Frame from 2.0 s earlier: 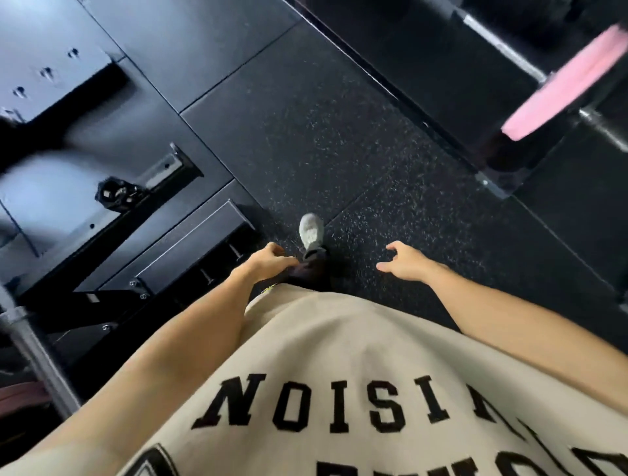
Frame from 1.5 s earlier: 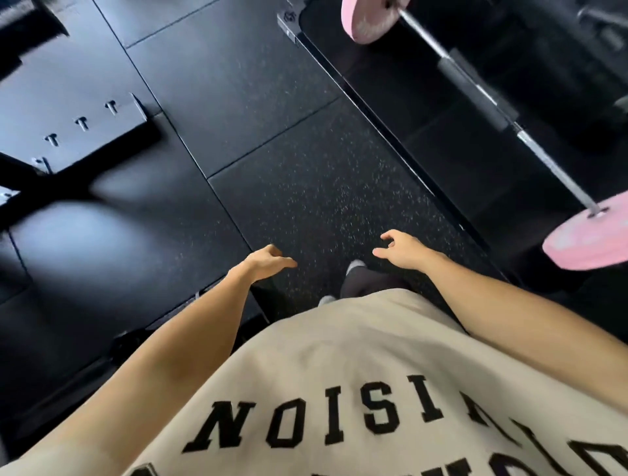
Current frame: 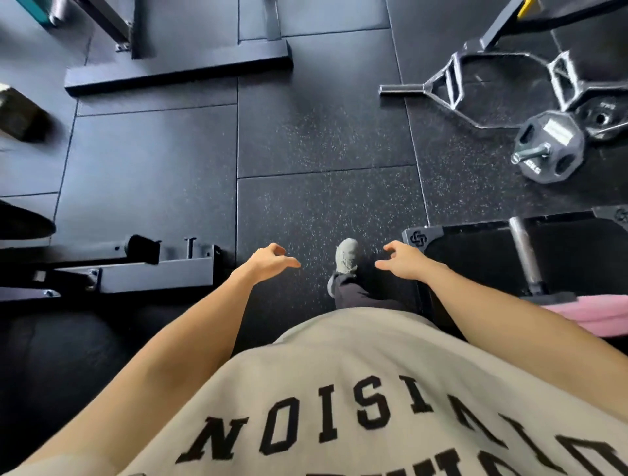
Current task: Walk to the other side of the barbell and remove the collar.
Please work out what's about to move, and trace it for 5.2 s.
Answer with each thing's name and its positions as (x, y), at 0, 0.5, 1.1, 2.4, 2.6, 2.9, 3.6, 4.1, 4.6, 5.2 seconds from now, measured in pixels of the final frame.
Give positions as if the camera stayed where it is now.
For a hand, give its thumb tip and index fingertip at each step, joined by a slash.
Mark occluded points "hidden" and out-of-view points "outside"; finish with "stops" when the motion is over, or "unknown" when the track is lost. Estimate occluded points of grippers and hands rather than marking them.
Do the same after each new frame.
left hand: (300, 255)/(285, 247) (276, 112)/(261, 118) outside/(197, 14) outside outside outside outside outside outside outside
right hand: (374, 255)/(384, 242) (343, 97)/(350, 94) outside outside outside outside outside outside outside outside

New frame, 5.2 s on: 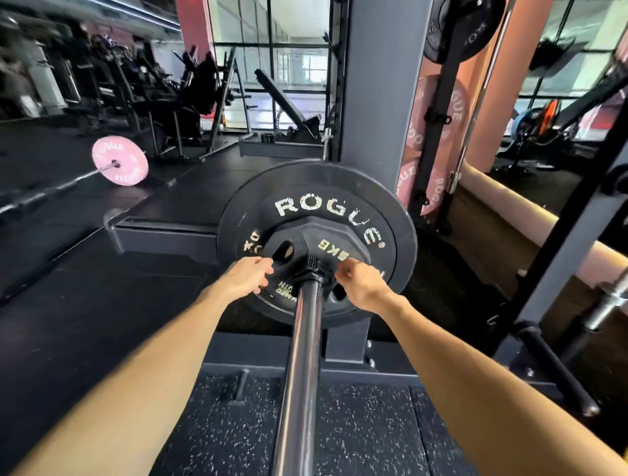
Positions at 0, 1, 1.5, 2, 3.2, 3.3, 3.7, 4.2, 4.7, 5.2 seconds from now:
left hand: (269, 260)/(273, 274) (302, 257)/(299, 270) (298, 264)/(294, 270) (305, 254)/(296, 267) (313, 258)/(296, 270) (312, 259)/(298, 271) (313, 260)/(314, 273) (313, 257)/(298, 271) (313, 259)/(307, 272) (309, 272)/(319, 286)
right hand: (340, 274)/(339, 278) (336, 285)/(331, 286) (340, 270)/(333, 277) (314, 253)/(330, 285) (323, 253)/(329, 282) (323, 255)/(330, 283) (323, 255)/(332, 286) (315, 256)/(328, 279) (328, 256)/(332, 288) (345, 271)/(335, 300)

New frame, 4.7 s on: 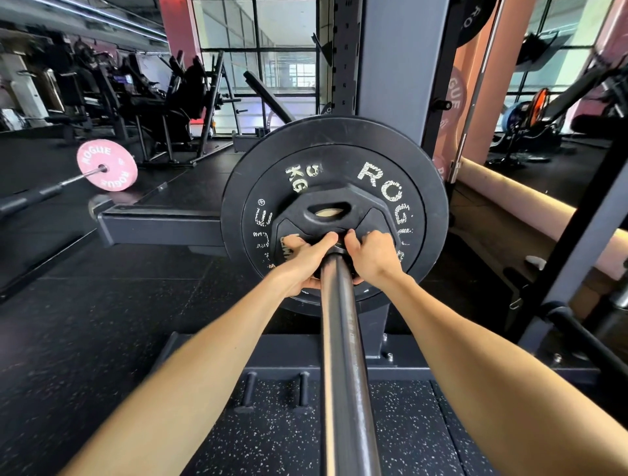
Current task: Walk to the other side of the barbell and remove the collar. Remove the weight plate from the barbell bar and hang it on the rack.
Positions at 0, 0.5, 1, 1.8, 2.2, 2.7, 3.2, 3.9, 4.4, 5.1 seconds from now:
black barbell collar: (336, 255) (338, 260) (344, 332) outside outside (155, 285) (142, 189) (180, 203) stops
left hand: (337, 232)/(330, 245) (334, 246)/(343, 262) (343, 313)/(353, 338) outside outside (120, 334)/(124, 280) (131, 203)/(118, 176) (176, 209)/(164, 194) (165, 211)/(137, 185) (213, 243)/(189, 206)
right hand: (352, 228)/(361, 263) (374, 243)/(365, 276) (390, 315)/(377, 367) outside outside (187, 273)/(202, 293) (171, 183)/(184, 191) (208, 197)/(204, 195) (187, 199)/(200, 195) (241, 237)/(268, 209)

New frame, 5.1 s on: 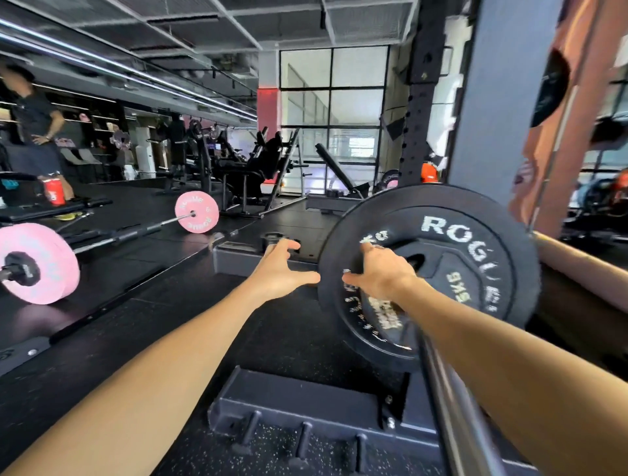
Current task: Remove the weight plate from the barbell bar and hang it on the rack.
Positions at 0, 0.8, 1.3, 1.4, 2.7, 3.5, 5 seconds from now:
black 5 kg Hammer Strength plate: (424, 292) (420, 295) (415, 294) (415, 293) outside outside outside
left hand: (325, 276)/(305, 245) (386, 268)/(378, 248) (374, 280)/(363, 257) (374, 283)/(368, 266) (363, 450)/(364, 423) outside outside
right hand: (349, 274)/(369, 254) (463, 301)/(486, 283) (463, 299)/(478, 284) (460, 294)/(475, 284) outside/(609, 475) outside outside

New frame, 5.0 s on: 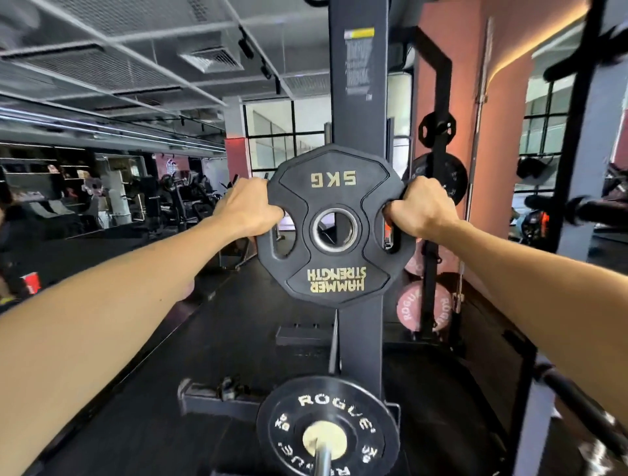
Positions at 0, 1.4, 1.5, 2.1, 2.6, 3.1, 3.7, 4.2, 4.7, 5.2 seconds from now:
black 5 kg Hammer Strength plate: (335, 228) outside outside outside outside outside outside outside outside hidden
left hand: (274, 207)/(269, 209) outside outside outside outside (593, 29)/(582, 32) (585, 38)/(562, 38) (602, 158)/(569, 156) (528, 164)/(486, 150) (270, 182)/(228, 151)
right hand: (395, 203)/(405, 208) outside outside outside outside outside outside outside (611, 157)/(586, 145) (386, 176)/(381, 153)

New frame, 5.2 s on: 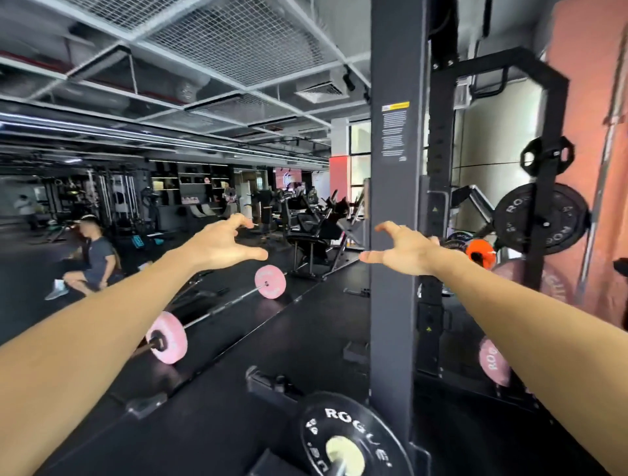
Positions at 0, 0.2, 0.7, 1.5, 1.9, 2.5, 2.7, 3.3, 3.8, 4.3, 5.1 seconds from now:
small cream Rogue plate: (344, 455) (344, 455) (344, 455) (344, 455) (344, 455) (346, 456) (346, 456) (339, 475) outside outside outside
left hand: (266, 252)/(252, 226) (234, 254)/(223, 231) (279, 237)/(272, 220) (314, 338)/(315, 316) (318, 422)/(319, 398) (332, 456)/(332, 441) (333, 453)/(332, 441) (327, 462)/(327, 461) outside outside outside
right hand: (357, 250)/(372, 225) (311, 254)/(328, 231) (334, 243)/(352, 227) (360, 362)/(390, 346) (356, 447)/(383, 428) (357, 469)/(367, 457) (353, 467)/(364, 457) outside outside outside outside

